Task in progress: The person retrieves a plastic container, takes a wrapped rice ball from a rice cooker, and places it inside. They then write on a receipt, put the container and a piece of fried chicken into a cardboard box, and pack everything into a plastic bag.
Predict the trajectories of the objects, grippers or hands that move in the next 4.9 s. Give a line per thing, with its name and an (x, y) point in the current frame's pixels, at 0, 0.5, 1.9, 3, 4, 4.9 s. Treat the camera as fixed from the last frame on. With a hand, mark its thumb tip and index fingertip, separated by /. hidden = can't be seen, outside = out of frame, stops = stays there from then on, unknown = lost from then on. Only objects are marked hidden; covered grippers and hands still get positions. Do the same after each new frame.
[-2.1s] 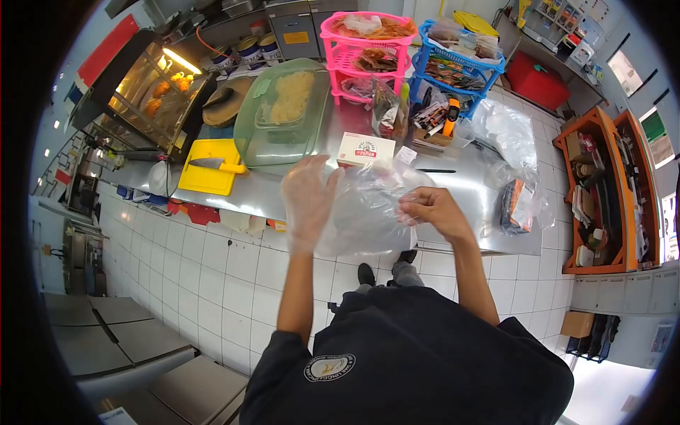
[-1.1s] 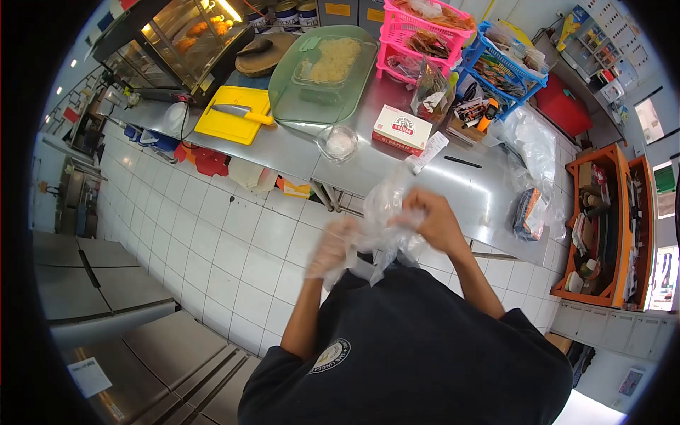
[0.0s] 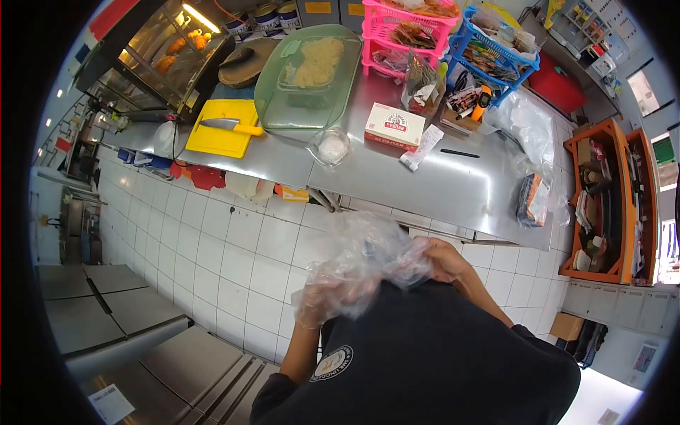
clear plastic bag: (363, 258) (425, 184) (392, 141) (374, 145) (358, 163) (368, 170)
white and red cardboard box: (394, 127) (394, 127) (388, 125) (393, 177) (391, 195) (399, 201)
clear plastic container with rice ball: (331, 148) (331, 148) (331, 148) (331, 148) (331, 148) (353, 118)
left hand: (336, 271)/(340, 272) (357, 191)/(367, 170) (385, 174)/(383, 161) (345, 164)/(352, 150) (322, 179)/(322, 157) (326, 148)/(315, 140)
right hand: (425, 248)/(412, 246) (497, 183)/(498, 169) (389, 138)/(386, 110) (389, 192)/(398, 163) (387, 172)/(396, 163) (353, 116)/(360, 107)

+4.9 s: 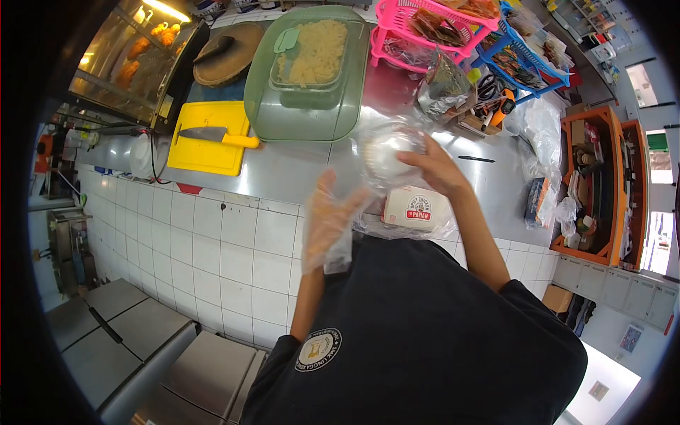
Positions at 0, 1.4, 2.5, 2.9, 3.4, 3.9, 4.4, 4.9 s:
clear plastic bag: (409, 216) (452, 207) (452, 212) (452, 212) (452, 212) (452, 212) (452, 212) (444, 210)
paper receipt: hidden (430, 149) (399, 169) (406, 149) (430, 154) (372, 162) (496, 147) (408, 208)
left hand: (360, 191)/(340, 174) (441, 225)/(437, 208) (387, 161)/(388, 134) (419, 141)/(394, 96) (444, 198)/(418, 142) (349, 107)/(365, 95) (458, 175)/(440, 145) (405, 196)/(399, 195)
right hand: (396, 157)/(394, 133) (433, 139)/(441, 146) (458, 243)/(441, 227) (441, 212)/(427, 204) (455, 105)/(451, 94) (409, 186)/(408, 182) (498, 157)/(491, 150) (437, 212)/(423, 202)

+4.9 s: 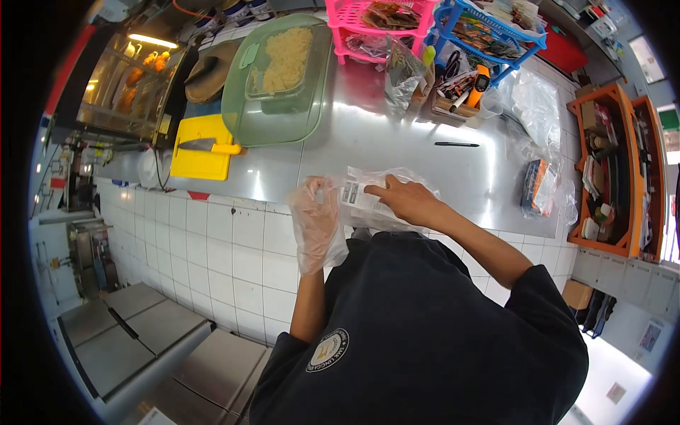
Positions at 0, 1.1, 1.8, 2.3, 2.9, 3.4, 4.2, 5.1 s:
clear plastic bag: (385, 197) (434, 192) (432, 190) (431, 190) (432, 191) (433, 191) (422, 192) (403, 193)
paper receipt: (370, 199) (410, 193) (410, 192) (410, 194) (409, 195) (409, 195) (413, 196) (400, 192)
small clear sauce packet: hidden hidden hidden hidden hidden (483, 55) (444, 157) (400, 165)
left hand: (331, 183)/(329, 183) (427, 203)/(416, 191) (426, 202)/(414, 190) (426, 203)/(414, 191) (425, 204)/(414, 192) (427, 203)/(415, 193) (409, 197)/(400, 190) (395, 199)/(395, 181)
right hand: (389, 200)/(374, 191) (505, 77)/(502, 76) (464, 70)/(462, 70) (461, 72)/(457, 72) (459, 66)/(460, 69) (496, 46)/(495, 44) (457, 137)/(455, 138) (394, 161)/(396, 166)

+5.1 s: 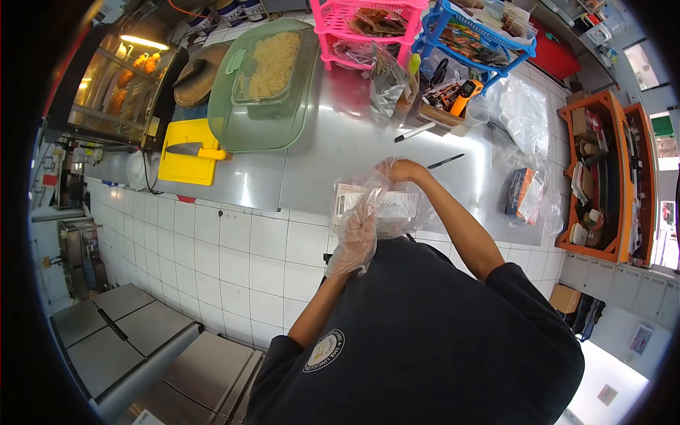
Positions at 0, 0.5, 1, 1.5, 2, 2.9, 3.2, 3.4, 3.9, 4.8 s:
clear plastic bag: (385, 202) (393, 197) (391, 197) (358, 196) (362, 199) (364, 203) (387, 198) (423, 167) (516, 167) (414, 169)
white and red cardboard box: (363, 202) (363, 202) (363, 202) (363, 202) (363, 202) (363, 202) (363, 202) (415, 182) (474, 190) (413, 177)
paper receipt: (377, 204) (377, 205) (380, 203) (327, 196) (327, 196) (327, 196) (327, 196) (439, 158) (516, 183) (425, 169)
left hand: (373, 210)/(374, 192) (385, 220)/(389, 195) (378, 218)/(382, 197) (385, 233)/(370, 191) (382, 223)/(387, 197) (382, 211)/(389, 197) (388, 191)/(399, 175) (402, 146)/(414, 128) (501, 142)/(504, 128) (401, 171)/(392, 170)
right hand: (376, 170)/(378, 174) (427, 197)/(421, 182) (458, 200)/(459, 205) (370, 205)/(383, 195) (369, 227)/(375, 208) (365, 218)/(362, 207) (421, 224)/(430, 201) (418, 226)/(428, 193) (467, 176)/(454, 178) (486, 94)/(485, 93)

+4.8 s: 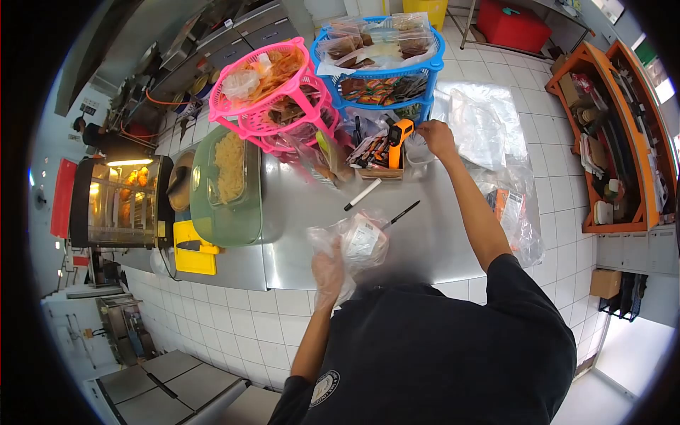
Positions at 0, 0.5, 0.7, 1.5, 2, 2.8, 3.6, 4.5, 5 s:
white and red cardboard box: (363, 244) (358, 248) (350, 251) stops
black zip tie: (416, 130) (361, 290) (354, 257) (348, 261) (344, 263) (361, 243) stops
left hand: (340, 248)/(332, 249) (343, 247)/(346, 235) (345, 253)/(342, 236) (335, 270)/(334, 257) (334, 255)/(333, 248) (343, 247)/(345, 240) (341, 247)/(343, 242) (342, 247)/(343, 242) (332, 221)/(337, 228)
right hand: (419, 130)/(419, 128) (374, 267)/(374, 270) (346, 259)/(344, 255) (335, 262)/(334, 258) (343, 254)/(340, 254) (353, 239)/(355, 235) (351, 242)/(351, 235) (351, 243)/(351, 239) (364, 244)/(361, 241)

